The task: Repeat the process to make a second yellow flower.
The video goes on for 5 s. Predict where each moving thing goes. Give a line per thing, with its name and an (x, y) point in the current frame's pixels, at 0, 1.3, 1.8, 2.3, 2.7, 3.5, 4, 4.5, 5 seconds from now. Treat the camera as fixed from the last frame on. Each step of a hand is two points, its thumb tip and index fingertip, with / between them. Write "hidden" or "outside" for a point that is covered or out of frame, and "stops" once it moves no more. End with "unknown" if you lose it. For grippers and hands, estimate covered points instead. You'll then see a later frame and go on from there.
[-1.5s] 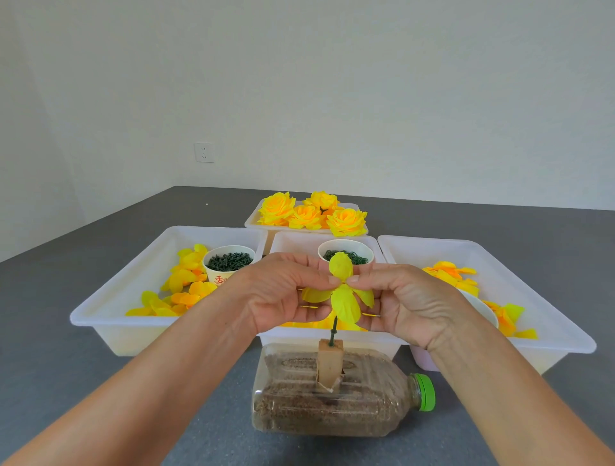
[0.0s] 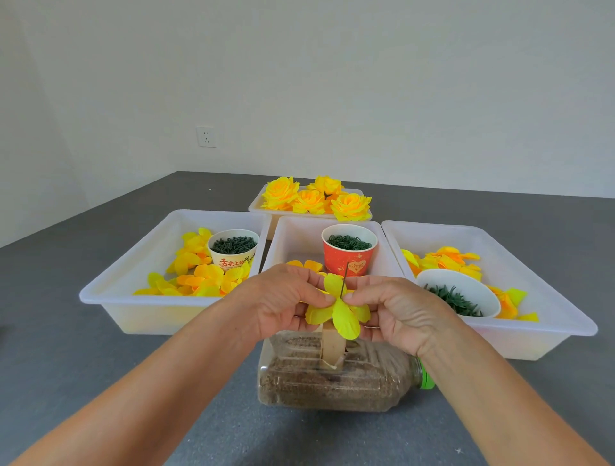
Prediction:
small yellow petal layer: (339, 306) (339, 319) (339, 323) (344, 325) (344, 326) (335, 324) stops
green plastic ring: hidden hidden hidden hidden hidden hidden hidden (341, 218) (331, 226)
left hand: (334, 303)/(339, 292) (333, 316)/(335, 299) (333, 313)/(338, 285) (352, 314)/(349, 308) (347, 317)/(342, 311) (317, 267)/(326, 265) (319, 267)/(326, 264) (327, 221)/(331, 225) (327, 225)/(332, 231)
right hand: (337, 301)/(327, 286) (336, 311)/(329, 293) (339, 312)/(330, 297) (347, 323)/(345, 302) (352, 282)/(353, 275) (345, 240)/(348, 242) (346, 236)/(351, 236) (344, 219)/(339, 209) (336, 233)/(330, 218)

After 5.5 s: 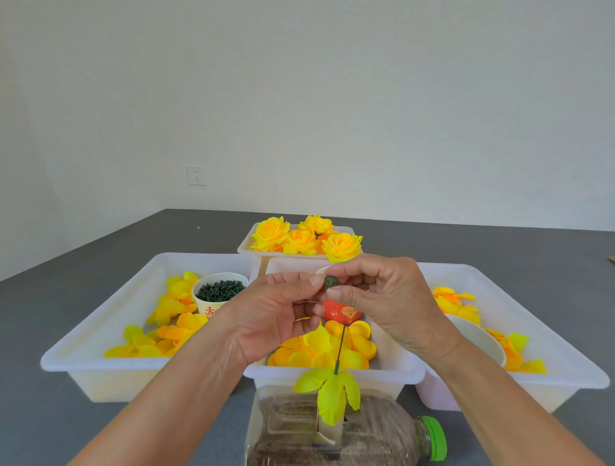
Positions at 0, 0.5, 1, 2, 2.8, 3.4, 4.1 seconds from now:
green plastic ring: (331, 282) (352, 300) (343, 318) (342, 332) (336, 362) (334, 369) (336, 370)
left hand: (324, 284)/(330, 290) (352, 336)/(354, 328) (348, 341)/(348, 338) (345, 345)/(342, 346) (335, 357)/(328, 361) (327, 370)/(324, 357) (330, 373)/(337, 367)
right hand: (326, 294)/(325, 274) (355, 321)/(348, 295) (345, 340)/(338, 315) (341, 355)/(338, 334) (332, 376)/(329, 361) (324, 385)/(328, 380) (329, 375)/(335, 374)

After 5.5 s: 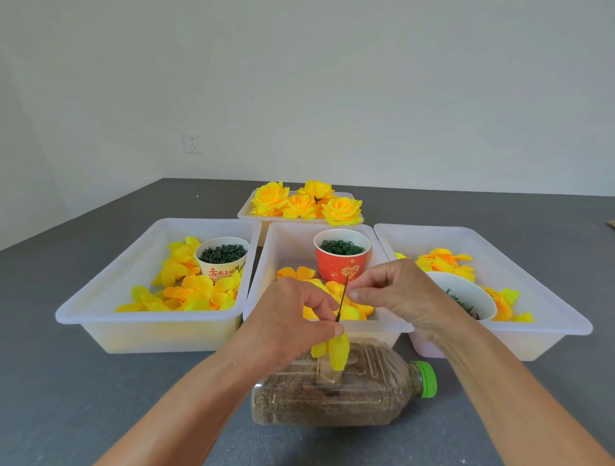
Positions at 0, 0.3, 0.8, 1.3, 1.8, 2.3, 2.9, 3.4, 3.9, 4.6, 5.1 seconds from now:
yellow four-petal layer: hidden hidden hidden (341, 286) (347, 283) (338, 281) (329, 271) (336, 269) (338, 264) (356, 258) (348, 268)
left hand: (342, 327)/(334, 330) (340, 324)/(331, 331) (341, 327)/(336, 327) (340, 325)/(336, 322) (316, 313)/(330, 297) (329, 275)/(329, 275) (315, 271)/(314, 269) (312, 270)/(313, 267) (318, 269)/(312, 271) (346, 328)/(339, 324) (345, 325)/(340, 328)
right hand: (344, 299)/(345, 294) (340, 296)/(338, 292) (323, 300)/(338, 295) (339, 272)/(345, 271) (347, 263)/(351, 268) (337, 262)/(343, 270) (330, 259)/(331, 264) (337, 266)/(344, 250) (337, 264)/(338, 249) (353, 254)/(361, 246) (346, 273)/(353, 260)

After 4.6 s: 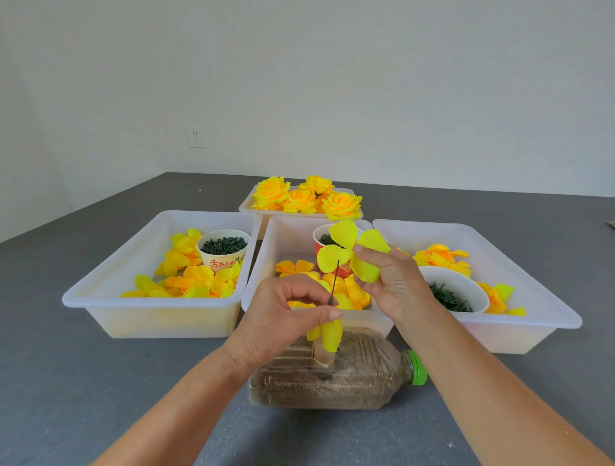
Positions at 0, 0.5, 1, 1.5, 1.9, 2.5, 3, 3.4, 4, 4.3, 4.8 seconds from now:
yellow four-petal layer: (352, 250) (344, 259) (348, 257) (340, 255) (339, 256) (333, 267) (319, 297) (325, 296) (328, 307) (332, 305) (331, 312)
left hand: (340, 315)/(333, 311) (339, 312)/(333, 315) (342, 313)/(337, 311) (342, 312)/(334, 313) (341, 310)/(334, 312) (329, 318)/(330, 306) (325, 328)/(328, 308) (323, 313)/(317, 291) (313, 298)/(321, 292) (312, 296)/(324, 280) (315, 309)/(321, 303)
right hand: (349, 246)/(358, 239) (342, 264)/(348, 251) (345, 261)/(345, 252) (344, 263)/(340, 248) (340, 266)/(341, 247) (336, 269)/(326, 265) (352, 292)/(335, 298) (352, 303)/(331, 294) (352, 301)/(333, 300) (343, 304)/(335, 295) (340, 307)/(334, 307)

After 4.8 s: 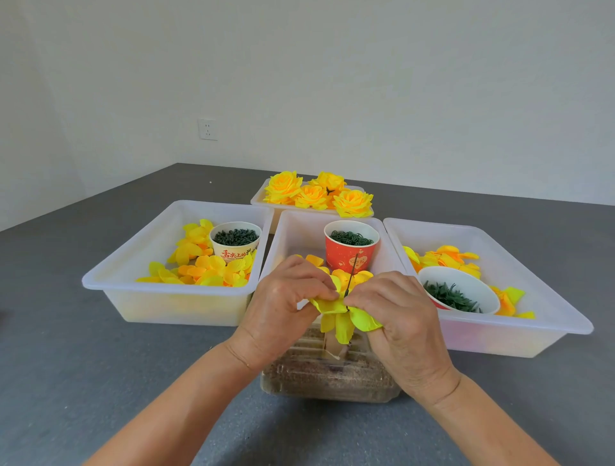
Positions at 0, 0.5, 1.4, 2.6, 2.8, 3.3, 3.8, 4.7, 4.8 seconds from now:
yellow four-petal layer: (346, 306) (344, 307) (344, 317) (340, 317) (342, 319) (341, 322) (347, 320) stops
left hand: (330, 303)/(336, 296) (323, 301)/(334, 297) (312, 299)/(330, 306) (325, 331)/(341, 288) (343, 296)/(346, 290) (343, 305)/(344, 304) (343, 304)/(343, 301) (350, 303)/(347, 300) (349, 304)/(345, 303)
right hand: (355, 302)/(350, 301) (357, 304)/(349, 302) (350, 302)/(347, 304) (340, 306)/(343, 302) (339, 306)/(340, 298) (339, 308)/(346, 302) (364, 288)/(360, 281) (359, 332)/(360, 306) (358, 333)/(359, 306)

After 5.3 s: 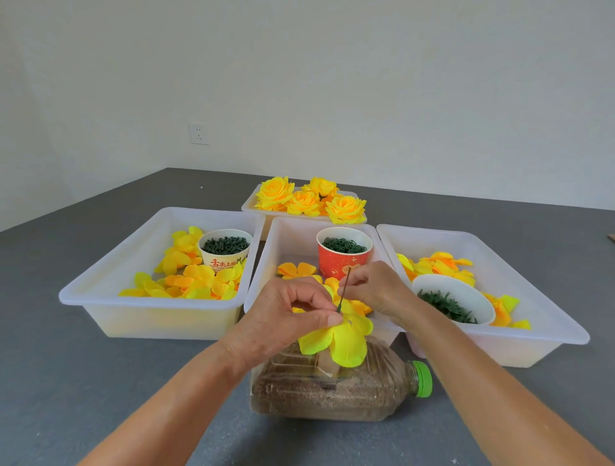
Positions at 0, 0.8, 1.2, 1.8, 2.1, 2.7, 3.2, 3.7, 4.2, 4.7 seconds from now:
yellow four-petal layer: hidden (342, 272) (346, 261) (354, 265) (356, 262) (346, 274) (351, 265) (345, 274) (346, 271) (347, 270)
right hand: (335, 292)/(338, 290) (347, 265)/(354, 261) (351, 258)/(352, 255) (356, 257)/(357, 254) (361, 258)/(364, 251) (372, 287)/(355, 263) (357, 259)/(361, 257) (354, 281)/(351, 265) (347, 277)/(355, 260) (349, 278)/(357, 264)

